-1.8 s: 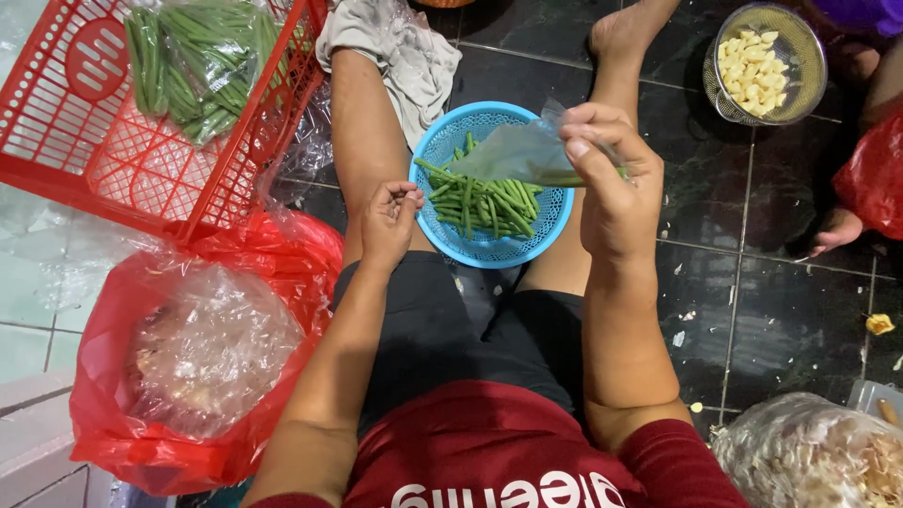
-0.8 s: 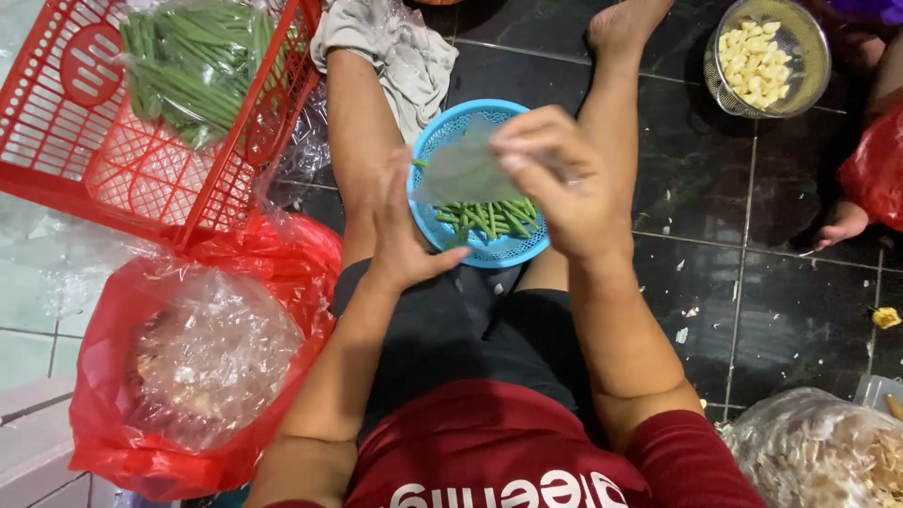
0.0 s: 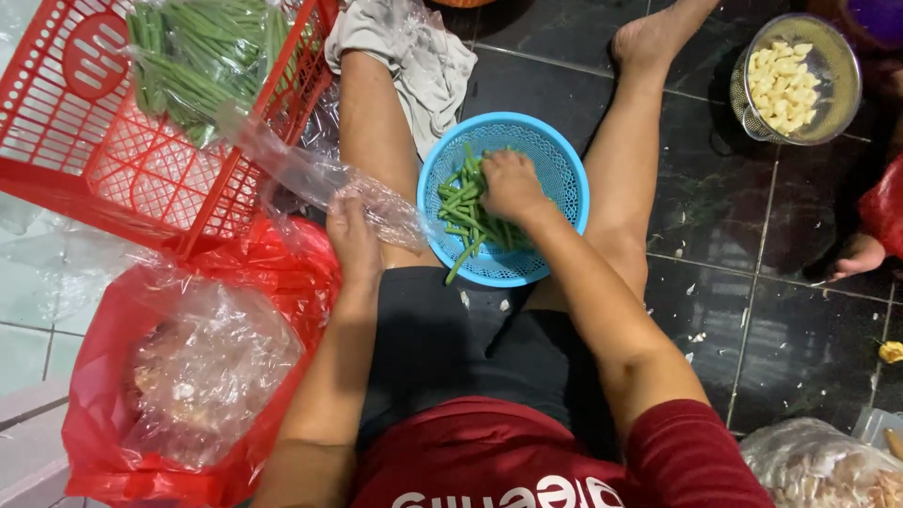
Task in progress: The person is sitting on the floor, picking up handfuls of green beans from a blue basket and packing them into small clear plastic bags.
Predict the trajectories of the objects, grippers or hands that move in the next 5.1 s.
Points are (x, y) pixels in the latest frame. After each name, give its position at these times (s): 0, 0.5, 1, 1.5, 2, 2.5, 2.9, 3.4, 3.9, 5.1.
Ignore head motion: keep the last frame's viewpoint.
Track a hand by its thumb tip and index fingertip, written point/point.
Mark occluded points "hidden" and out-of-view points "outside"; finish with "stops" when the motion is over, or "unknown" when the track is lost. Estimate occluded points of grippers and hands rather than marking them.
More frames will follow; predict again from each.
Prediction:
small clear plastic bean bag: (327, 181) (337, 176) (333, 176) (343, 170) stops
pile of loose green beans: (478, 206) (490, 200) (486, 204) (491, 197) (490, 212) (492, 212) (491, 214) (490, 211) (492, 211) (504, 204)
left hand: (355, 193)/(361, 196) (365, 193)/(369, 190) (362, 195)/(361, 185) (369, 194)/(369, 180) (370, 193)/(371, 183) (372, 193)/(372, 181) (372, 195)/(371, 181) (375, 193)/(374, 181) stops
right hand: (484, 196)/(485, 169) (471, 261)/(469, 202) (509, 248)/(504, 252) (455, 230)/(474, 186) (530, 186)/(528, 186) (516, 181)/(516, 185) (518, 178)/(517, 188) (528, 188)/(528, 198) (523, 191)/(527, 197) (287, 322)/(253, 273)

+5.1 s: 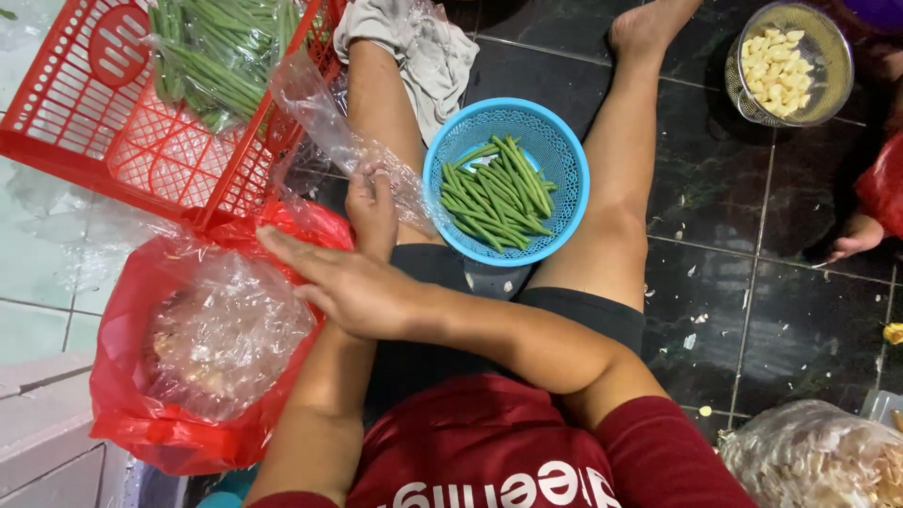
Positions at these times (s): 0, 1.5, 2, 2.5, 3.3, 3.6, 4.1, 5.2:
small clear plastic bean bag: (353, 148) (364, 87) hidden hidden hidden hidden hidden hidden
small clear plastic bean bag: (209, 76) (209, 76) (212, 54) (215, 31) (562, 31) (620, 227) (650, 288) (606, 273)
left hand: (384, 174)/(383, 164) (390, 122)/(368, 95) outside (270, 68)/(231, 82) (496, 84)/(481, 84) (570, 211)/(568, 185) (580, 221)/(594, 209) (532, 270)/(539, 254)
right hand: (296, 288)/(265, 237) (558, 194)/(582, 159) (615, 204)/(642, 190) (623, 205)/(646, 193) (590, 172)/(608, 138) (569, 221)/(593, 183) (571, 268)/(596, 222) (577, 277)/(572, 237)

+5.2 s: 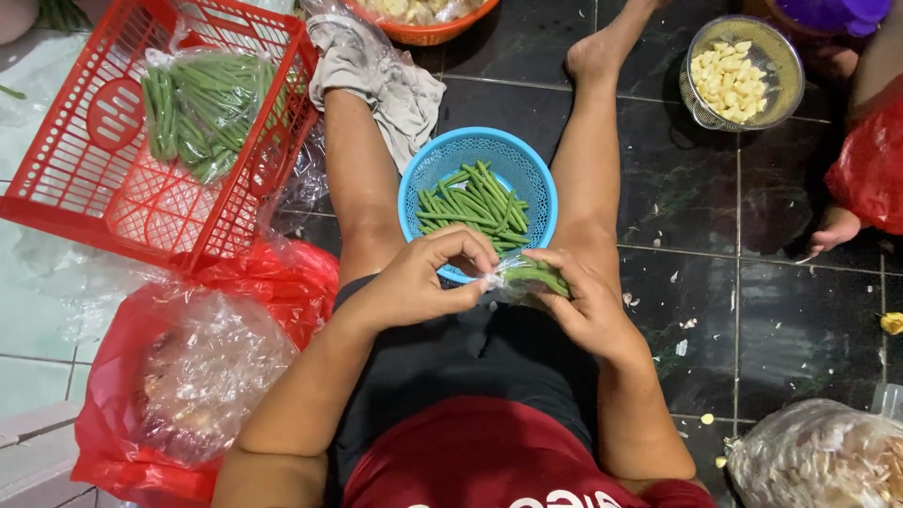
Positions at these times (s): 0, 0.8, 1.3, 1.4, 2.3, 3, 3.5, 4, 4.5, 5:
small clear plastic bean bag: (528, 279) (504, 277) (494, 263) (503, 249) (548, 228) (554, 231) (556, 232) (546, 231) (536, 195) (523, 157)
left hand: (486, 286)/(490, 271) (488, 267)/(479, 251) (407, 198)/(416, 208) (411, 203)/(389, 179) (410, 221)/(413, 215) (429, 237)/(435, 237) (433, 245)/(447, 220) (448, 267)/(467, 241) (415, 217)/(391, 169) (396, 217)/(400, 198)
right hand: (536, 291)/(525, 252) (531, 275)/(511, 273) (583, 261)/(529, 241) (658, 255)/(575, 223) (655, 209)/(644, 206) (658, 207)/(646, 201) (649, 209)/(638, 202) (632, 197)/(621, 193) (637, 163)/(631, 160) (599, 123)/(602, 122)

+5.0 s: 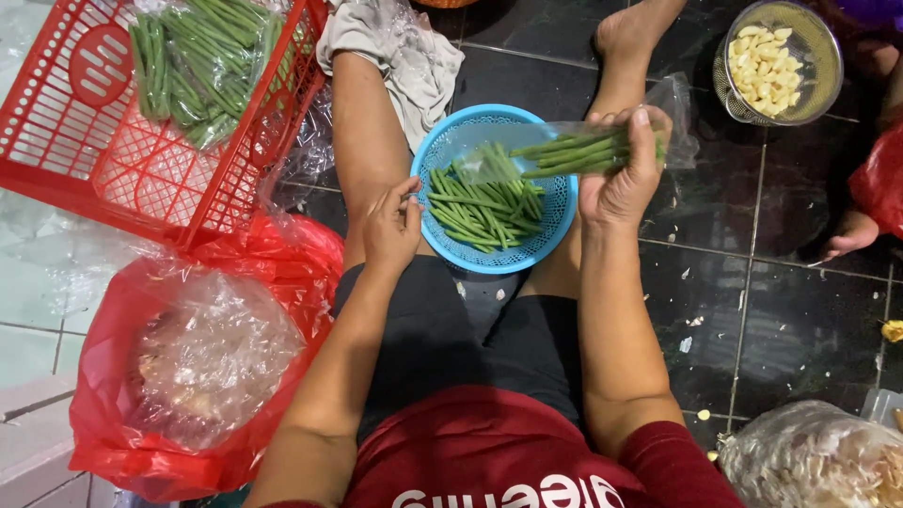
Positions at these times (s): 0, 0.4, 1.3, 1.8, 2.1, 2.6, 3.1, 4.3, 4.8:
small clear plastic bean bag: (571, 151) (584, 137) (525, 166) outside hidden hidden hidden hidden hidden
small clear plastic bean bag: (151, 66) (151, 66) (151, 66) (151, 66) (151, 66) (151, 66) (173, 54) (567, 245) (570, 252)
pile of loose green beans: (484, 205) (484, 205) (484, 205) (486, 200) (491, 199) (490, 194) (495, 190) (503, 185) (503, 185)
left hand: (412, 199)/(418, 179) (413, 203)/(419, 187) (424, 172)/(444, 161) outside unknown
right hand: (647, 114)/(649, 113) (640, 99)/(638, 96) (616, 133)/(598, 110) (496, 228)/(524, 181) (494, 235)/(521, 188) (492, 230)/(521, 180) (487, 228)/(516, 183) (532, 256)/(547, 210) (544, 269)/(544, 226)

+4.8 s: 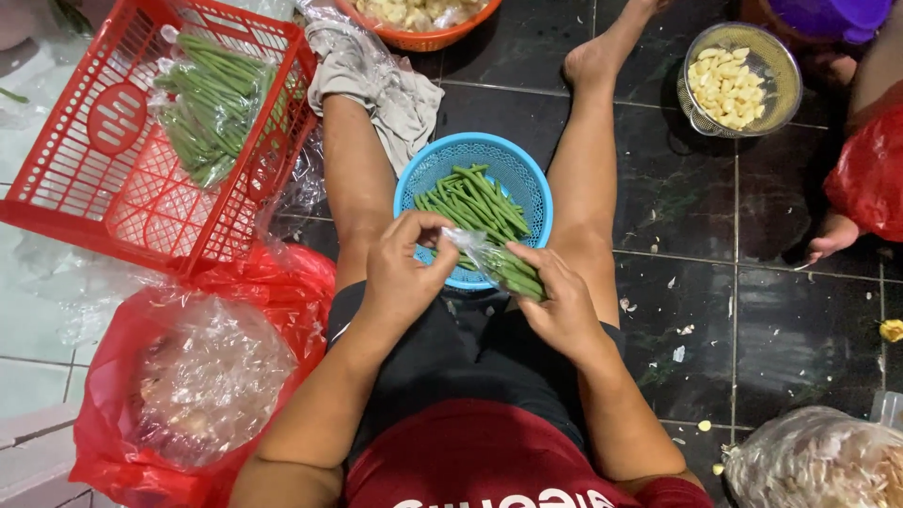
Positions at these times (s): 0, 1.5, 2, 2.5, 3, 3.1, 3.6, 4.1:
small clear plastic bean bag: (504, 265) (535, 235) (536, 237) (542, 239) (546, 237) (544, 228) (548, 176) (541, 158)
left hand: (448, 236)/(451, 230) (450, 228)/(442, 236) (413, 233)/(403, 219) (420, 250)/(424, 261) (426, 241)/(422, 236) (408, 228)/(403, 215) (394, 225)/(396, 214) (394, 226)/(399, 220)
right hand: (513, 286)/(506, 245) (617, 265)/(596, 205) (653, 219)/(632, 195) (646, 220)/(632, 195) (643, 218)/(632, 206) (647, 211)/(641, 201) (611, 158)/(620, 155) (607, 130)/(602, 130)

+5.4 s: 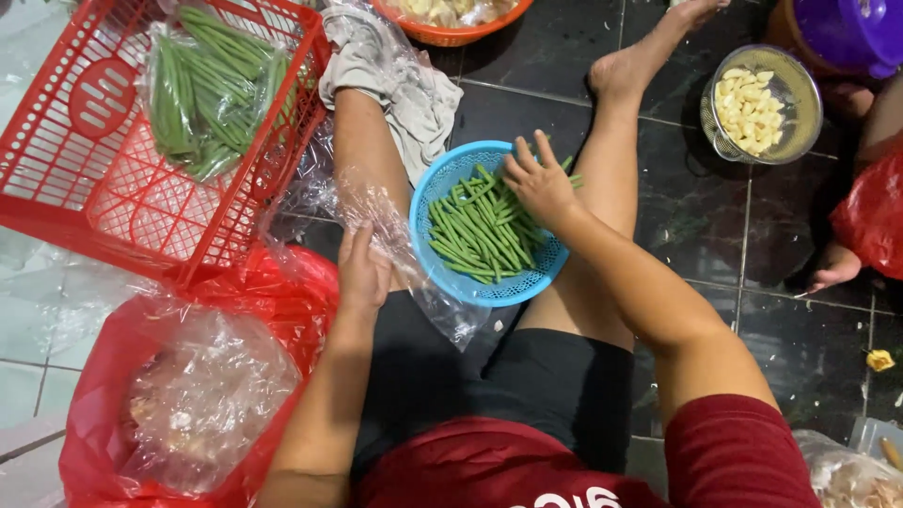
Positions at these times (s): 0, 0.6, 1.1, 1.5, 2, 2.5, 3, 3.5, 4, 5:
small clear plastic bean bag: (395, 254) (392, 247) (393, 247) (394, 244) (387, 78) (282, 52) (164, 24) stops
small clear plastic bean bag: (171, 96) (171, 96) (171, 96) (171, 96) (171, 96) (171, 96) (185, 76) (392, 74) (591, 308) (612, 338)
left hand: (362, 230)/(362, 216) (367, 226)/(369, 213) (366, 226)/(368, 214) (373, 224)/(375, 215) (332, 22)/(349, 27) (151, 88)/(129, 78) (207, 118)/(167, 114) (402, 135)/(352, 117) (539, 284)/(532, 243) (512, 310)/(545, 284)
right hand: (520, 185)/(506, 172) (535, 214)/(543, 200) (508, 224)/(521, 182) (483, 232)/(503, 191) (486, 242)/(510, 197) (487, 245)/(508, 200) (489, 249)/(507, 207) (510, 236)/(521, 196) (556, 309)/(571, 259) (578, 332)/(578, 293)

